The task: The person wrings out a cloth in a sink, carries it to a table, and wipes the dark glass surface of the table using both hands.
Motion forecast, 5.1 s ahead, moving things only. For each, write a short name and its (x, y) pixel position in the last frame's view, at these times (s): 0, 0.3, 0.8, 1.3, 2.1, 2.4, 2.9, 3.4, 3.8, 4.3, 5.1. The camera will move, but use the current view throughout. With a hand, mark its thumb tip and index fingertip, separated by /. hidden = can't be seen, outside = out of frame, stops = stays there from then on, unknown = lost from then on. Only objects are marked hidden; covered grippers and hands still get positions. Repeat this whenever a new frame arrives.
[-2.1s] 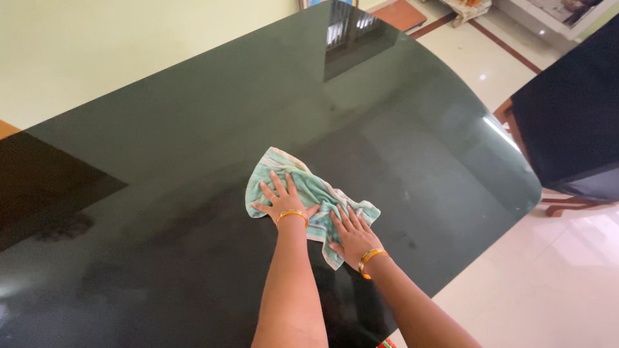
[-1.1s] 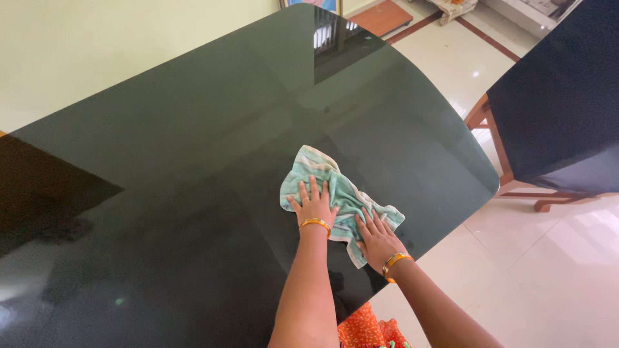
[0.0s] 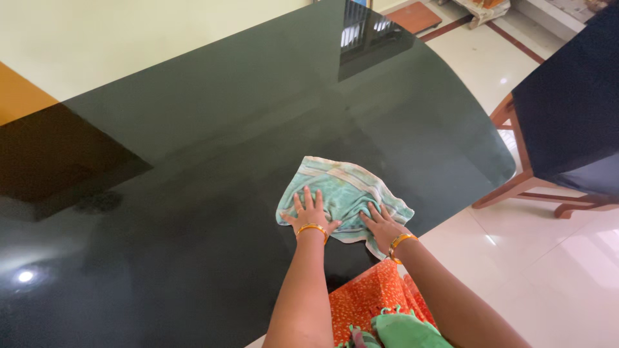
green and white striped cloth: (342, 198) (313, 210) (271, 240) (265, 254) (326, 242) (357, 228) (387, 211) (416, 202) (422, 194) (423, 174) (424, 145)
left hand: (340, 226)/(318, 190) (312, 236)/(283, 202) (272, 274)/(238, 234) (282, 298)/(235, 250) (357, 276)/(296, 239) (389, 260)/(331, 223) unknown
right hand: (380, 235)/(360, 212) (352, 238)/(333, 219) (307, 270)/(293, 253) (302, 293)/(299, 276) (370, 264)/(369, 252) (399, 248)/(402, 238) (428, 225)/(427, 218) (452, 209)/(445, 197) (456, 200)/(451, 192) (459, 178)/(453, 172) (456, 152)/(452, 140)

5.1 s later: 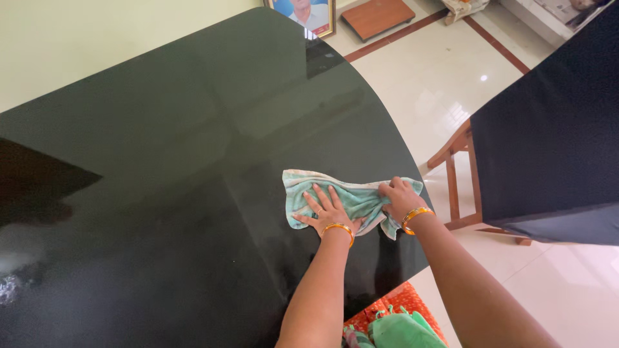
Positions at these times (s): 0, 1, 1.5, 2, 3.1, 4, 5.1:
green and white striped cloth: (349, 200) (356, 216) (361, 221) (372, 218) (338, 204) (278, 220) (263, 193)
left hand: (363, 222)/(328, 186) (391, 257)/(340, 220) unknown
right hand: (386, 209)/(381, 195) (397, 228)/(378, 202) (408, 235)/(390, 214) (417, 218)/(412, 216) (379, 201)/(355, 189) (312, 240)/(292, 198) (291, 211)/(282, 168)

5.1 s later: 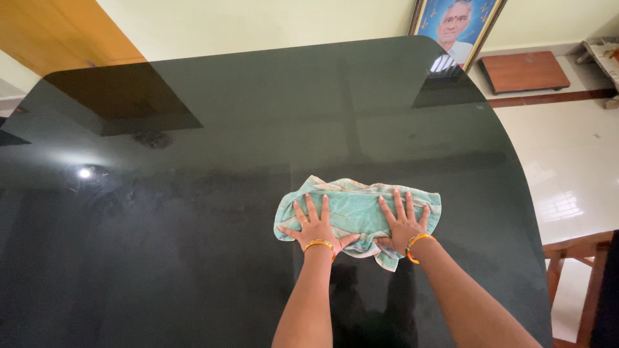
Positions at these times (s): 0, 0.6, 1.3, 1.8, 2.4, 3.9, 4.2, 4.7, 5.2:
green and white striped cloth: (356, 215) (355, 191) (354, 177) (373, 188) (428, 215) (463, 222) (458, 213) (453, 198) (451, 186)
left hand: (360, 242)/(323, 195) (357, 214)/(322, 171) (356, 192)/(325, 163) (379, 207)/(356, 182) (437, 239)/(422, 211) (483, 248)/(450, 213) (477, 236)/(441, 203) (473, 221)/(435, 188) (469, 208)/(431, 175)
right hand: (373, 244)/(381, 198) (369, 220)/(378, 175) (366, 198)/(374, 161) (389, 215)/(387, 181) (446, 251)/(442, 215) (481, 249)/(485, 210) (476, 237)/(481, 198) (471, 224)/(474, 184) (465, 212)/(468, 170)

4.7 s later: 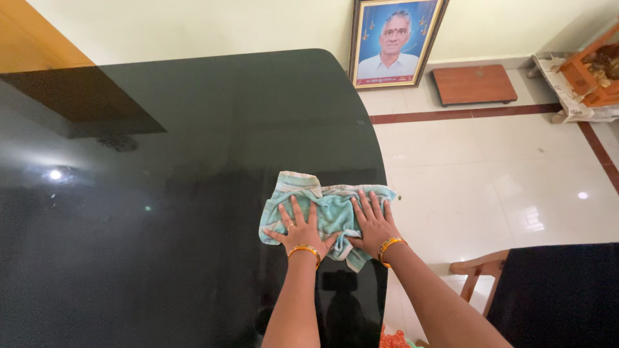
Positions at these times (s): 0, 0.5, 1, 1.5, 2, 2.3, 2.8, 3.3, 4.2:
green and white striped cloth: (329, 213) (330, 200) (328, 189) (326, 188) (319, 190) (318, 191) (314, 187) (308, 173) (294, 155)
left hand: (340, 237)/(312, 202) (339, 224)/(310, 188) (341, 210)/(308, 177) (331, 208)/(299, 181) (296, 217)/(292, 211) (306, 212)/(278, 197) (318, 192)/(284, 188) (311, 177)/(278, 173) (295, 158)/(269, 150)
right hand: (346, 239)/(354, 198) (346, 227)/(352, 184) (345, 223)/(344, 180) (362, 204)/(346, 179) (359, 196)/(340, 179) (358, 208)/(339, 200) (355, 203)/(332, 193) (344, 181)/(322, 174) (323, 163)/(304, 153)

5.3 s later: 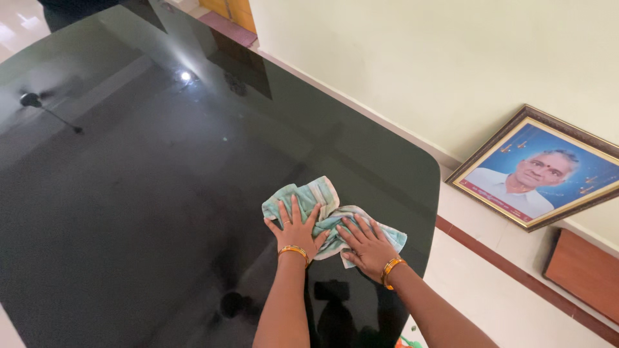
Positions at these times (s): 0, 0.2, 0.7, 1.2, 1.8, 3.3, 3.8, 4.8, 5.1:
green and white striped cloth: (330, 218) (332, 229) (343, 261) (352, 260) (363, 227) (358, 169) (353, 153) (372, 169) (385, 183)
left hand: (327, 232)/(317, 204) (330, 245)/(318, 216) (346, 280)/(325, 251) (360, 278)/(335, 249) (370, 242)/(348, 214) (362, 179)/(344, 159) (357, 163)/(340, 143) (383, 184)/(360, 163) (401, 200)/(374, 178)
right hand: (342, 254)/(338, 228) (346, 266)/(339, 238) (364, 302)/(349, 270) (379, 294)/(363, 265) (386, 258)/(373, 231) (374, 190)/(363, 168) (367, 174)/(357, 152) (403, 185)/(384, 179) (415, 200)/(396, 193)

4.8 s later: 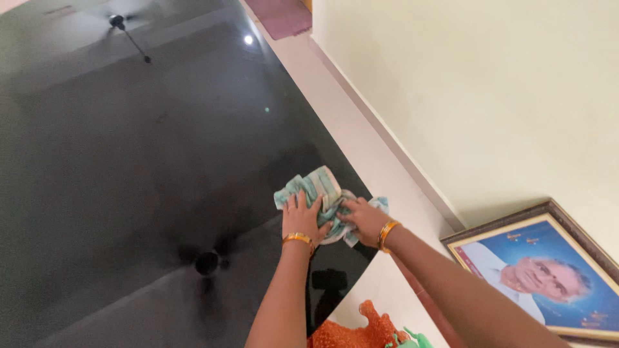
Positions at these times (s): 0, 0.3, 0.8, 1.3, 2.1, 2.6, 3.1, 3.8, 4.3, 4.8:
green and white striped cloth: (330, 204) (335, 224) (334, 224) (325, 212) (312, 174) (303, 167) (293, 162) (283, 197) (282, 201) (271, 197)
left hand: (330, 225)/(319, 193) (341, 249)/(324, 215) (357, 251)/(331, 212) (355, 232)/(328, 195) (339, 189)/(317, 158) (332, 179)/(309, 151) (325, 169)/(288, 147) (300, 194)/(257, 210) (288, 200)/(247, 221) (277, 193)/(234, 215)
right hand: (356, 233)/(341, 218) (360, 253)/(344, 238) (379, 239)/(357, 238) (371, 221)/(352, 217) (356, 183)/(341, 179) (347, 172)/(333, 169) (339, 159)/(322, 162) (317, 179)/(297, 187) (331, 175)/(308, 196) (318, 176)/(297, 188)

